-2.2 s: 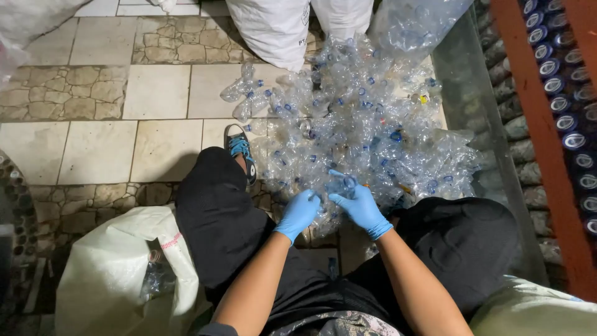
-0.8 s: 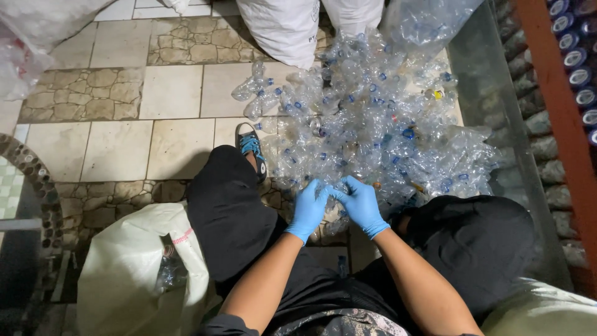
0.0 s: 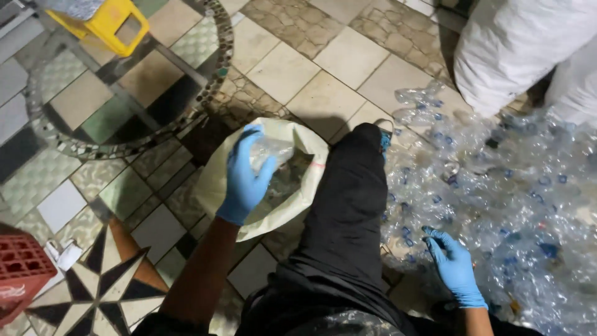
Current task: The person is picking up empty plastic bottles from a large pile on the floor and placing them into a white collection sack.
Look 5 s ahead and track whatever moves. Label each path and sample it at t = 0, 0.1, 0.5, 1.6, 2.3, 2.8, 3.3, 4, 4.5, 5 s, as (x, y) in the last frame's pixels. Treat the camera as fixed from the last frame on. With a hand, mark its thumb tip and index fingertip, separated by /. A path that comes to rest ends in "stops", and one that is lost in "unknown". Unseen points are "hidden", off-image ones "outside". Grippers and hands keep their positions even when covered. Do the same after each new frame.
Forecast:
clear plastic bottle: (269, 152) (247, 163) hidden hidden hidden hidden hidden hidden hidden hidden
clear plastic bottle with blue neck ring: hidden hidden hidden hidden (486, 223) (473, 242) (479, 271) (502, 246) (518, 260) (493, 244)
left hand: (272, 160)/(260, 133) (250, 170)/(237, 146) (288, 176)/(256, 138) (484, 195)/(487, 177) (509, 220)/(499, 212) (472, 264)/(467, 247) (456, 241)/(467, 288) (489, 244)/(481, 253) (498, 278)/(504, 270) (470, 261)/(465, 251)
right hand: (429, 244)/(427, 230) (422, 245)/(419, 232) (414, 247)/(413, 240) (468, 238)/(479, 231) (479, 233)/(506, 216) (485, 236)/(499, 223) (550, 290)/(522, 246) (549, 260)/(550, 234) (559, 259)/(551, 253) (521, 245)/(543, 232)

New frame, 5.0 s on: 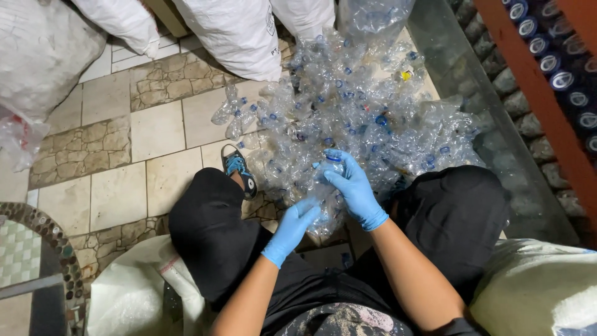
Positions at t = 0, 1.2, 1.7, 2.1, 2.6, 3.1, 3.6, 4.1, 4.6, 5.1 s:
clear plastic bottle with blue neck ring: (322, 184) (290, 188) (307, 200) (307, 198) (103, 306) (153, 298) hidden hidden hidden hidden
small clear bottle with orange neck ring: hidden hidden hidden hidden hidden hidden hidden (351, 182) (366, 172) (354, 140)
left hand: (321, 209)/(320, 201) (299, 187)/(293, 176) (306, 186)/(305, 183) (297, 193)/(298, 197) (91, 313)/(77, 306) (160, 304)/(122, 296) (164, 258)/(112, 242) (274, 144)/(262, 116) (286, 147)/(278, 120) (304, 176)/(296, 134)
right hand: (326, 174)/(331, 151) (305, 215)/(287, 187) (306, 192)/(306, 186) (309, 187)/(310, 179) (303, 200)/(293, 191) (300, 203)/(292, 199) (322, 197)/(321, 194) (346, 187)/(352, 182) (360, 170)/(369, 163) (351, 129)/(358, 142)

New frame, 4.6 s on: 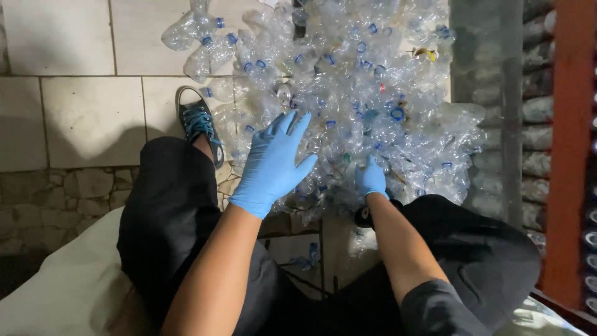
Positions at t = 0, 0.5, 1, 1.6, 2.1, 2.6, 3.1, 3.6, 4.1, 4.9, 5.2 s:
small clear bottle with orange neck ring: (364, 168) (388, 150) (372, 211) (378, 255) (371, 233) (345, 211) (350, 221) outside outside hidden hidden
left hand: (314, 156)/(308, 113) (338, 205)/(341, 149) (357, 238)/(343, 220) (345, 284)/(367, 266) (363, 260)/(361, 248) (336, 244)/(333, 228) (371, 261)/(322, 221) outside outside (259, 297)/(234, 268) (321, 173)/(319, 147)
right hand: (359, 165)/(368, 157) (392, 138)/(390, 153) (390, 197)/(391, 193) (410, 237)/(410, 230) (381, 222)/(389, 224) (348, 177)/(350, 184) (382, 189)/(360, 172) (352, 197)/(335, 194) (335, 195)/(322, 189) (319, 194)/(320, 183) (318, 205)/(321, 196)

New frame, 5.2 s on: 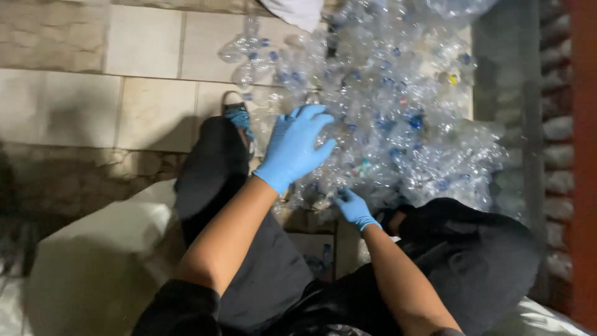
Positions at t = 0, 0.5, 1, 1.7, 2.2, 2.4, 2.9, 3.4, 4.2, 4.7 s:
crumpled clear plastic bottle: hidden hidden (341, 133) (367, 212) (373, 197) (368, 193) (372, 198) (341, 176) (328, 179) (335, 188)
left hand: (332, 142)/(333, 121) (324, 121)/(317, 106) (332, 116)/(309, 116) (360, 223)/(367, 218) (375, 225)/(353, 184) (369, 224)/(355, 188) (357, 218)/(361, 209) (341, 183)/(331, 169) (325, 184)/(324, 174) (341, 189)/(337, 177)
right hand: (334, 200)/(338, 193) (332, 157)/(348, 155) (329, 139)/(337, 128) (376, 188)/(366, 169) (376, 177)/(386, 166) (368, 182)/(383, 175) (384, 181)/(387, 171) (344, 190)/(346, 176) (342, 189)/(339, 172) (350, 183)/(344, 181)

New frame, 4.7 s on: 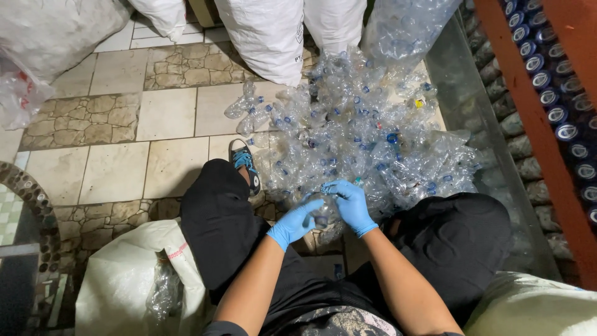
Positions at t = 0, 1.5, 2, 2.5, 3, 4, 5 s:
crumpled clear plastic bottle: (320, 202) (316, 201) (315, 206) (313, 204) (315, 206) (108, 319) hidden
left hand: (325, 201)/(322, 193) (321, 199)/(316, 195) (319, 204)/(315, 199) (312, 199)/(310, 199) (314, 199)/(302, 193) (89, 316)/(83, 308) (301, 140)/(292, 119)
right hand: (333, 197)/(326, 194) (316, 207)/(320, 188) (320, 204)/(319, 200) (317, 201)/(320, 191) (321, 198)/(322, 199) (311, 212)/(306, 210) (333, 228)/(341, 221)

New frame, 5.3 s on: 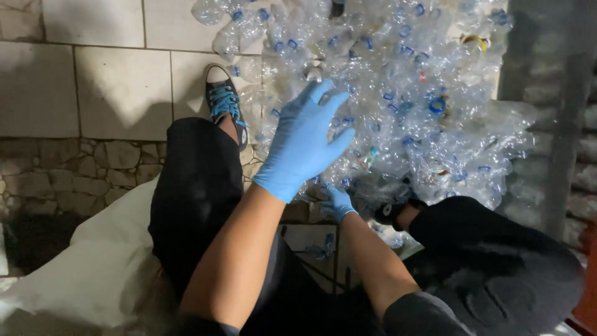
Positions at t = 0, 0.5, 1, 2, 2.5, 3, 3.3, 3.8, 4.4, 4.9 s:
clear plastic bottle with blue neck ring: hidden hidden (407, 216) (393, 298) (411, 242) (405, 260) (389, 242) (376, 250) (385, 285) (372, 280)
left hand: (352, 129)/(346, 96) (353, 137)/(351, 104) (379, 215)/(359, 173) (383, 274)/(392, 277) (400, 271)/(394, 239) (392, 297)/(396, 264) (379, 266)/(378, 246) (376, 272)/(382, 239) (371, 275)/(388, 268) (377, 293)/(377, 240)
right hand: (327, 182)/(332, 185) (370, 147)/(368, 156) (410, 213)/(405, 214) (437, 317)/(400, 282) (417, 238)/(420, 228) (422, 258)/(409, 228) (391, 260)/(397, 227) (378, 266)/(385, 266) (405, 265)/(394, 273) (399, 271)/(395, 254)

